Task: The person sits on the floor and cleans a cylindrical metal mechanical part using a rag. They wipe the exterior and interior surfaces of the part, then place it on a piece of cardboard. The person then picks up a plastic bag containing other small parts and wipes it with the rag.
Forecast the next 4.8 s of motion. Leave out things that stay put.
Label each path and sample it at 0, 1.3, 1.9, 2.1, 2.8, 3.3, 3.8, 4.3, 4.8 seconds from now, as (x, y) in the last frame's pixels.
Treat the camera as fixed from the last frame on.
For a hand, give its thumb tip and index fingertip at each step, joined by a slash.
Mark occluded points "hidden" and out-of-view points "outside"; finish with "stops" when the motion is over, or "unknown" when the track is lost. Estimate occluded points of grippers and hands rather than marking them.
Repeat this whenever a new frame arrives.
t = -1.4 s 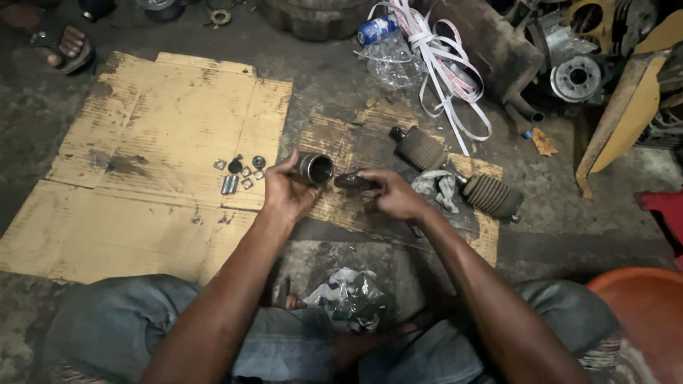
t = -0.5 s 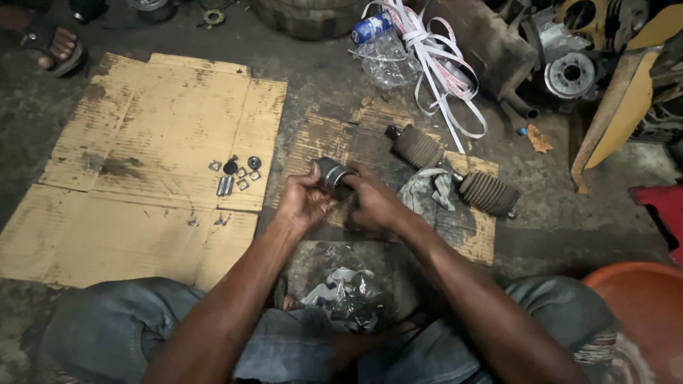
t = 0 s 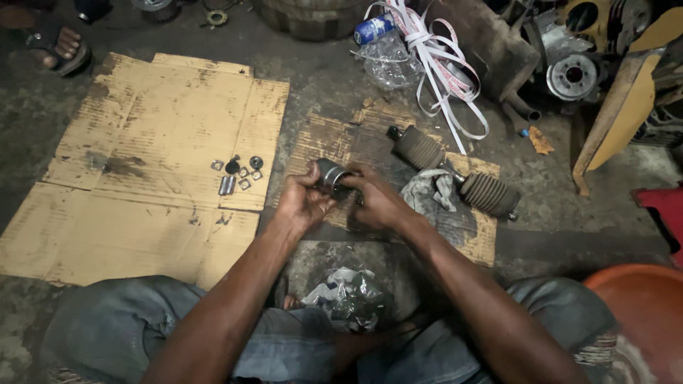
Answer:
cylindrical metal joint housing: (332, 175) (332, 168) (322, 166) (315, 161) (290, 158) (254, 166) (235, 131) (281, 138) (282, 141)
clear plastic bag: (390, 60) (390, 60) (390, 60) (390, 60) (390, 60) (338, 50) (293, 154) (320, 190) (338, 186)
left hand: (315, 168)/(325, 168) (316, 167)/(317, 166) (302, 161)/(309, 169) (293, 155)/(302, 162) (271, 157)/(280, 153) (233, 164)/(240, 163) (216, 135)/(219, 132) (262, 132)/(267, 136) (260, 136)/(270, 135)
right hand: (358, 209)/(339, 180) (348, 219)/(342, 178) (356, 213)/(342, 180) (366, 201)/(348, 175) (374, 115)/(407, 80) (333, 90)/(372, 48) (335, 183)/(335, 130) (324, 234)/(321, 192) (323, 213)/(336, 200)

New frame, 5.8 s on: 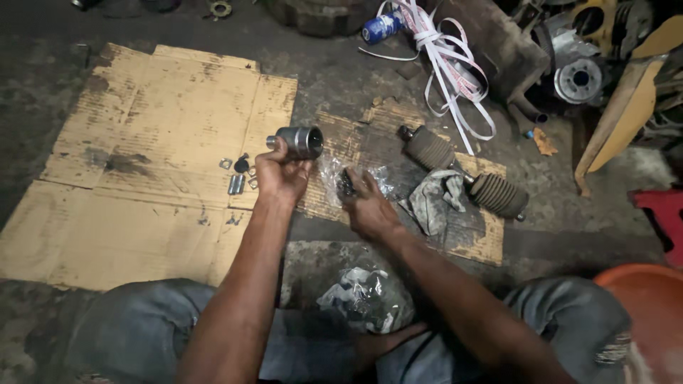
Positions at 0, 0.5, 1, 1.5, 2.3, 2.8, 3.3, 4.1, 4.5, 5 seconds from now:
cylindrical metal joint housing: (298, 142) (316, 155) (334, 168) (342, 176) (344, 175) (340, 159) (344, 165) (280, 126) (292, 130) (289, 127)
left hand: (279, 137)/(287, 138) (291, 143)/(324, 143) (314, 153)/(335, 149) (325, 154)/(346, 162) (323, 164)/(346, 163) (324, 158)/(329, 152) (333, 171)/(331, 153) (282, 144)/(264, 123) (291, 145)/(277, 127) (284, 137)/(279, 124)
right hand: (350, 206)/(340, 194) (367, 214)/(365, 186) (370, 213)/(347, 175) (366, 211)/(345, 193) (352, 207)/(342, 184) (356, 205)/(345, 173) (360, 207)/(344, 179) (375, 201)/(369, 166) (363, 212)/(370, 207) (370, 214)/(366, 199)

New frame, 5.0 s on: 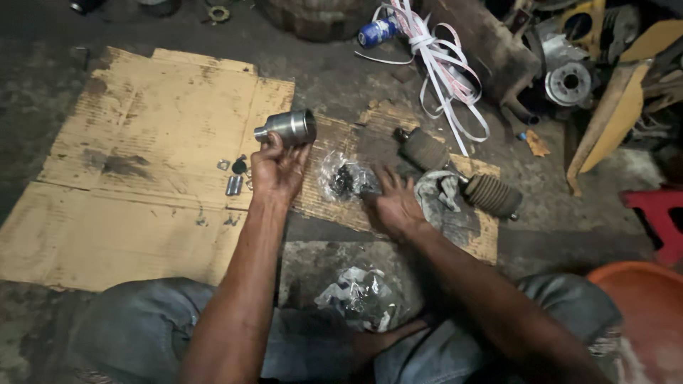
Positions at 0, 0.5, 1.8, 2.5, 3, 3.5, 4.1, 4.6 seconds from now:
cylindrical metal joint housing: (288, 128) (317, 151) (346, 190) (347, 188) (342, 166) (289, 143) (306, 149) (316, 158)
left hand: (283, 138)/(278, 125) (289, 140)/(323, 133) (345, 167)/(355, 182) (345, 164)/(354, 183) (333, 166)/(335, 154) (262, 137)/(280, 130) (281, 140)/(303, 132) (286, 136)/(319, 138)
right hand: (367, 215)/(364, 200) (380, 214)/(386, 174) (369, 211)/(371, 202) (362, 217)/(349, 194) (358, 222)/(341, 186) (371, 205)/(369, 175) (382, 210)/(382, 207) (370, 189)/(371, 168)

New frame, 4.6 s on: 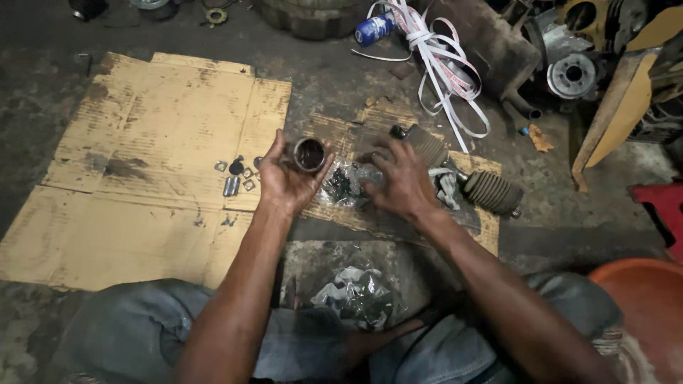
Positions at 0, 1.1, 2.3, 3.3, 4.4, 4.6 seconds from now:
cylindrical metal joint housing: (306, 155) (329, 181) (324, 181) (317, 159) (319, 162) (327, 167)
left hand: (275, 133)/(309, 134) (330, 157)/(336, 171) (316, 161)/(323, 168) (297, 150)/(310, 157) (303, 159)/(306, 158) (313, 165)/(316, 164)
right hand: (361, 185)/(362, 163) (370, 206)/(342, 191) (365, 213)/(343, 198) (372, 201)/(346, 182) (375, 194)/(355, 157) (366, 208)/(343, 172)

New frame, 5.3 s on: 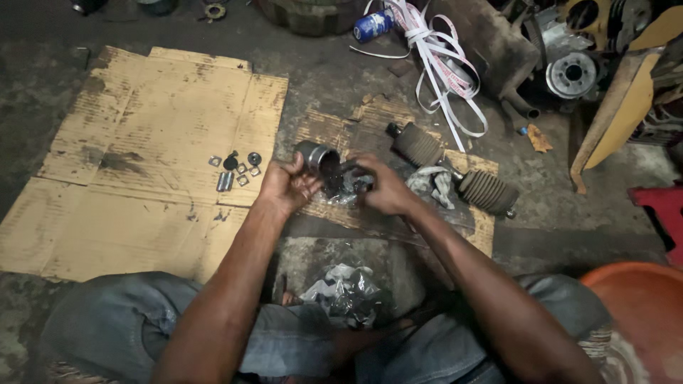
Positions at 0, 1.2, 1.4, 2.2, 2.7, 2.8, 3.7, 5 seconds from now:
cylindrical metal joint housing: (317, 158) (293, 146) (298, 148) (311, 153) (305, 147) (304, 148) (303, 182) (296, 181)
dirty grey rag: (430, 186) (430, 186) (430, 186) (430, 186) (430, 186) (430, 186) (429, 185) (350, 169)
left hand: (301, 155)/(303, 158) (283, 153)/(284, 145) (288, 150)/(293, 145) (284, 144)/(310, 137) (282, 136)/(310, 141) (283, 135)/(310, 140) (311, 188)/(296, 167) (330, 165)/(350, 167)
right hand: (362, 200)/(345, 166) (375, 219)/(359, 185) (377, 208)/(362, 181) (363, 203)/(356, 191) (361, 197)/(361, 161) (362, 200)/(360, 167) (411, 199)/(421, 165) (381, 152)/(383, 94)

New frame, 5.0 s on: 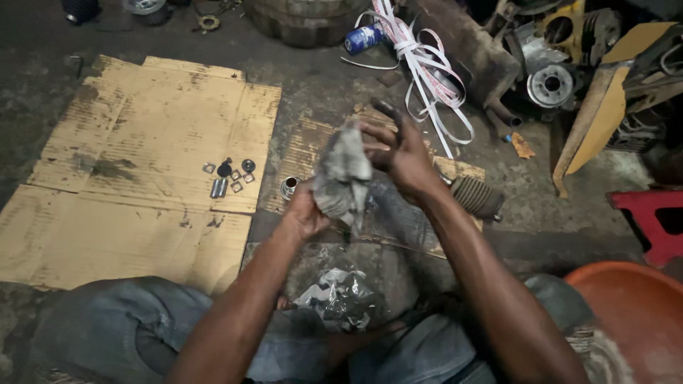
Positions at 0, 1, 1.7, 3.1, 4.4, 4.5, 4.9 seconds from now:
cylindrical metal joint housing: (290, 188) hidden hidden hidden (300, 171) (304, 174) (315, 170)
dirty grey rag: (344, 176) (324, 167) (321, 159) (336, 167) (321, 169) (327, 182) (335, 201)
left hand: (324, 172)/(343, 174) (303, 167)/(324, 153) (261, 135)/(319, 124) (316, 157)/(337, 159) (287, 158)/(303, 158) (294, 160)/(305, 159) (316, 170)/(319, 165)
right hand: (373, 160)/(376, 104) (338, 212)/(322, 181) (334, 238)/(320, 213) (343, 199)/(353, 154) (333, 193)/(327, 161) (332, 204)/(323, 170) (339, 179)/(333, 187)

